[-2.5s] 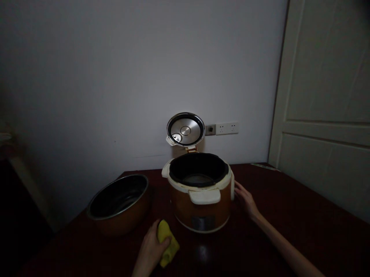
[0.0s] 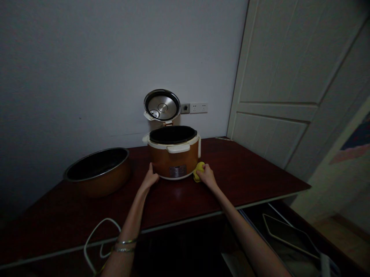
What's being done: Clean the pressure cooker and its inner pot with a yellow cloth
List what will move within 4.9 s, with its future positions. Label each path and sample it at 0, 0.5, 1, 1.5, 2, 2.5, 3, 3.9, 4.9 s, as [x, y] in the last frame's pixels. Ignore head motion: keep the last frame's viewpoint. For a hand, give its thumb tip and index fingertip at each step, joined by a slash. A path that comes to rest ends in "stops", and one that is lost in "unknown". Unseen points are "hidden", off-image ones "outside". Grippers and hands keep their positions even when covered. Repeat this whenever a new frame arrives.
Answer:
yellow cloth: [199, 172] [162, 186] [191, 163] [161, 171] [179, 172] [199, 172] [161, 160] [196, 140] [206, 174]
left hand: [158, 177]/[152, 162] [155, 179]/[157, 162] [151, 174]/[148, 164] [140, 168]/[145, 166] [144, 165]/[151, 164] [144, 165]/[150, 163] [144, 165]/[150, 162] [146, 166]/[151, 165] [131, 140]/[132, 133]
right hand: [197, 172]/[200, 167] [163, 189]/[164, 182] [194, 173]/[190, 163] [151, 184]/[150, 180] [179, 187]/[171, 186] [200, 186]/[193, 184] [160, 176]/[155, 172] [203, 149]/[195, 139] [207, 171]/[204, 171]

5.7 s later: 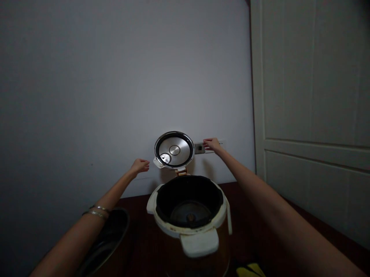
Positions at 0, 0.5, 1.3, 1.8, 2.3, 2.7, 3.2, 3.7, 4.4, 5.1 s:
pressure cooker lid: [175, 150] [174, 150] [175, 149] [175, 147] [177, 146] [178, 147] [178, 148] [178, 149] [178, 157] [185, 175]
left hand: [151, 162]/[149, 162] [158, 163]/[157, 164] [160, 163]/[159, 162] [159, 162]/[159, 160] [158, 162]/[156, 158] [159, 163]/[156, 158] [144, 160]/[148, 155] [175, 134]/[178, 135] [174, 148]/[178, 148] [182, 162]/[182, 165]
right hand: [202, 140]/[202, 140] [189, 138]/[190, 137] [186, 135]/[187, 137] [190, 134]/[188, 135] [193, 131]/[193, 133] [197, 133]/[196, 134] [199, 136]/[198, 135] [201, 138]/[199, 137] [205, 151]/[203, 146] [218, 177]/[212, 163]

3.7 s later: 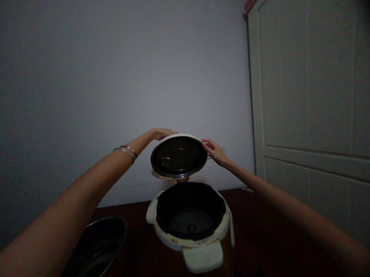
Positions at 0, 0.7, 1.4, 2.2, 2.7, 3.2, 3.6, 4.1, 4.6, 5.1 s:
yellow cloth: outside outside outside outside outside outside outside outside [220, 226] [198, 175]
pressure cooker lid: [179, 155] [180, 164] [187, 182] [190, 200] [191, 203] stops
left hand: [177, 140]/[179, 141] [176, 154]/[180, 154] [184, 169]/[184, 172] [189, 186]/[191, 184] [191, 190]/[191, 187] [191, 192]/[192, 180] [192, 193]/[191, 177] [155, 178]/[158, 173] [149, 198]/[154, 193] [151, 202]/[154, 210]
right hand: [202, 144]/[201, 143] [208, 158]/[205, 153] [221, 185]/[214, 171] [229, 211]/[217, 190] [230, 213]/[218, 195] [251, 207]/[244, 203] outside/[250, 271] outside unknown

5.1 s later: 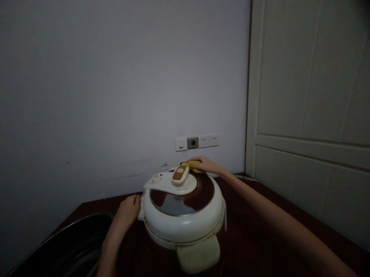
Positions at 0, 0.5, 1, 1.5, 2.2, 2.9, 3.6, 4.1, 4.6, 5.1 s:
yellow cloth: [191, 165] [203, 171] [200, 169] [219, 192] [209, 186] [142, 199] [159, 231] [163, 229] [190, 224] [156, 229]
left hand: [140, 197]/[144, 204] [143, 195]/[146, 203] [146, 197]/[148, 202] [145, 199]/[146, 205] [144, 198]/[146, 206] [143, 204]/[144, 211] [144, 199]/[145, 212] [146, 199]/[144, 211] [145, 199]/[144, 212] [146, 200]/[145, 209]
right hand: [191, 166]/[186, 164] [203, 172]/[197, 169] [197, 166]/[193, 168] [216, 196]/[213, 179] [206, 189]/[201, 177] [133, 229]/[133, 211] [161, 241]/[150, 216] [165, 252]/[152, 219] [198, 241]/[177, 219] [166, 247]/[147, 231]

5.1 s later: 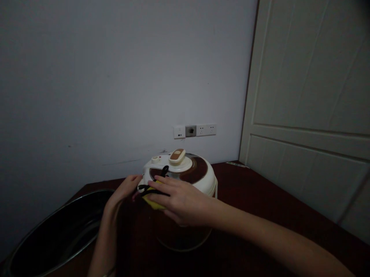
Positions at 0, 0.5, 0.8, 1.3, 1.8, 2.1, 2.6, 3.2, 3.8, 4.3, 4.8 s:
yellow cloth: [155, 194] [202, 193] [174, 208] [202, 217] [175, 217] [211, 214] [215, 221] [175, 208] [211, 209] [140, 177] [142, 181]
left hand: [146, 177]/[145, 186] [146, 177]/[145, 187] [145, 178]/[144, 188] [145, 178]/[143, 189] [145, 178]/[144, 188] [145, 178]/[143, 188] [145, 179]/[144, 189] [144, 178]/[143, 189] [144, 178]/[143, 189] [135, 173]/[138, 177] [153, 185]/[153, 179]
right hand: [163, 208]/[148, 196] [207, 199]/[194, 187] [188, 234]/[169, 229] [221, 227]/[199, 224] [176, 242]/[167, 220] [222, 224]/[208, 213] [213, 219]/[211, 207] [169, 235]/[159, 228] [227, 226]/[210, 214] [133, 198]/[134, 196] [159, 185]/[148, 178]

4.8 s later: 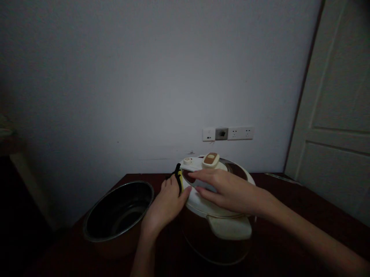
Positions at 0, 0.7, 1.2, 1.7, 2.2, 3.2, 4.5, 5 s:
yellow cloth: [177, 180] [170, 174] [190, 143] [202, 155] [205, 154] [198, 154] [198, 157] [194, 173]
left hand: [188, 186]/[187, 179] [172, 172]/[174, 164] [191, 142]/[196, 144] [217, 150]/[214, 157] [214, 158]/[216, 160] [197, 161]/[207, 159] [199, 170]/[207, 164] [192, 186]/[200, 179]
right hand: [198, 187]/[186, 179] [238, 165]/[232, 163] stops

